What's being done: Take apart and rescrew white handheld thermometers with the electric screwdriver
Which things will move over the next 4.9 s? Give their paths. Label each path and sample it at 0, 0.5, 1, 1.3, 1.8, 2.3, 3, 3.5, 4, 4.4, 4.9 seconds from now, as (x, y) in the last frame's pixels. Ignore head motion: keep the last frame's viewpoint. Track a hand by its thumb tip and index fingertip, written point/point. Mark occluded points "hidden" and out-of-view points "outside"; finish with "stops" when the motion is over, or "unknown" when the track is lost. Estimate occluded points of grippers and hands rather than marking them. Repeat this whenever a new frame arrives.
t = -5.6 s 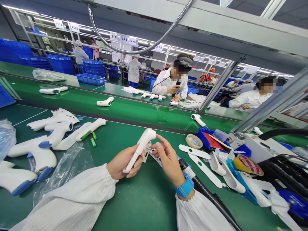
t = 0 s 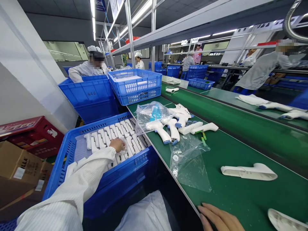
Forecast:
long white thermometer shell: (249, 172) (249, 172) (249, 172) (249, 172) (249, 172) (258, 171) (243, 192) (221, 183) (223, 182) (219, 188) (231, 202)
short white battery housing: (286, 222) (286, 222) (286, 222) (286, 222) outside outside stops
small round grey sensor cap: hidden hidden (139, 143) (231, 193) outside outside (271, 229) (271, 229) (271, 229) (267, 230) outside

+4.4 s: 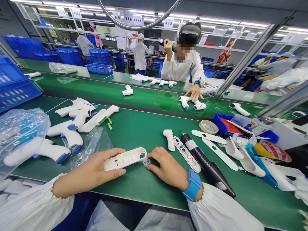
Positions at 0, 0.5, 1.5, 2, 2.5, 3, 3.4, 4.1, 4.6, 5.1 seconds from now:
long white thermometer shell: (125, 160) (133, 162) (136, 159) (136, 163) (137, 162) (140, 161) (130, 158) (146, 161) (149, 154) (140, 144)
small round grey sensor cap: (147, 162) (148, 160) (149, 159) (147, 159) (145, 159) hidden hidden hidden (160, 144) (148, 136)
left hand: (124, 169)/(128, 153) (132, 172)/(136, 157) (136, 169)/(141, 160) (132, 167)/(137, 159) (133, 168)/(137, 160) (136, 171)/(135, 163) (132, 161)/(130, 170) (146, 151)/(156, 159) (150, 162)/(150, 148) (139, 150)/(139, 138)
right hand: (147, 165)/(145, 161) (147, 169)/(145, 155) (148, 136)/(142, 138) (141, 138)/(137, 142) (142, 137)/(137, 142) (141, 138)/(137, 142) (155, 133)/(144, 134) (167, 143)/(159, 134) (166, 141)/(157, 137) (161, 153)/(156, 144)

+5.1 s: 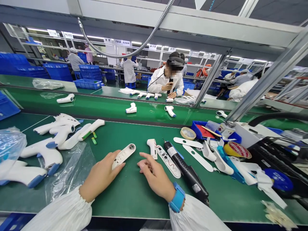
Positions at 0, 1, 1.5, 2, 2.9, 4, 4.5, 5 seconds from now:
short white battery housing: (153, 148) (154, 147) (148, 154) (154, 165) stops
white panel with circuit board and wires: (168, 161) (168, 161) (170, 173) (167, 192) stops
black electric screwdriver: (186, 172) (185, 170) (199, 173) (209, 135) (177, 131) (197, 129) (196, 131) (186, 134)
left hand: (122, 162)/(123, 150) (161, 154)/(152, 138) (145, 151)/(150, 147) (155, 157)/(160, 161) (154, 157)/(157, 164) (156, 156)/(162, 159) (157, 158)/(161, 162) (156, 158)/(160, 161)
right hand: (142, 163)/(139, 154) (199, 165)/(184, 158) (193, 164)/(186, 158) (234, 140)/(194, 120) (185, 129)/(164, 127) (210, 122)/(179, 122) (211, 128)/(179, 124) (197, 133)/(170, 128)

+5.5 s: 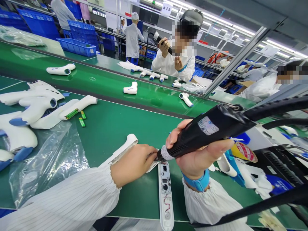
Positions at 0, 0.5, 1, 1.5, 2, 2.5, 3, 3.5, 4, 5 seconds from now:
short white battery housing: (154, 163) (154, 163) (154, 162) (154, 163) (153, 162) (154, 162) (154, 162) (154, 162) (154, 161) (153, 152)
black electric screwdriver: (202, 133) (231, 136) (229, 140) (216, 139) (223, 140) (221, 140) (221, 141) (222, 141) (240, 143) outside
left hand: (157, 153)/(159, 158) (158, 154)/(161, 156) (158, 155)/(160, 155) (157, 154)/(159, 154) (157, 154)/(159, 154) (158, 153)/(159, 154) (158, 154)/(160, 154) (157, 154)/(160, 154) (158, 153)/(160, 153) (212, 127)/(209, 122)
right hand: (235, 143)/(182, 127) (285, 153)/(201, 124) (281, 154)/(210, 126) (256, 152)/(196, 128) (276, 157)/(202, 130) (260, 155)/(202, 127) (263, 158)/(199, 130) (264, 158)/(202, 127) (305, 166)/(213, 129) unknown

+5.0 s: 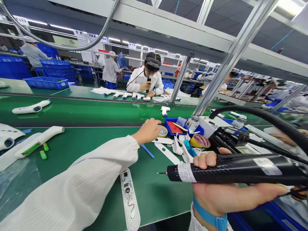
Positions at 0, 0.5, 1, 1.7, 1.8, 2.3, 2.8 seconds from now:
short white battery housing: (118, 164) (118, 160) (118, 160) (118, 160) (117, 162) (113, 171) (113, 173)
black electric screwdriver: (233, 169) (215, 167) (202, 168) (180, 170) (179, 166) (143, 173) (141, 155)
left hand: (161, 128)/(162, 125) (146, 176)/(145, 176) (131, 175)/(137, 174) (131, 175)/(136, 170) (128, 174)/(133, 159) (111, 169)/(117, 157) (110, 168)/(116, 155)
right hand: (299, 193)/(221, 151) (278, 185)/(208, 151) unknown

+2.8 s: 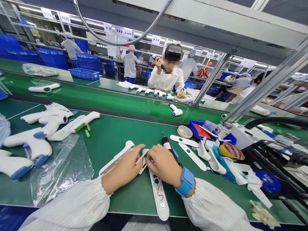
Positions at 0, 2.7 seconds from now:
left hand: (143, 157)/(146, 146) (116, 163)/(116, 153)

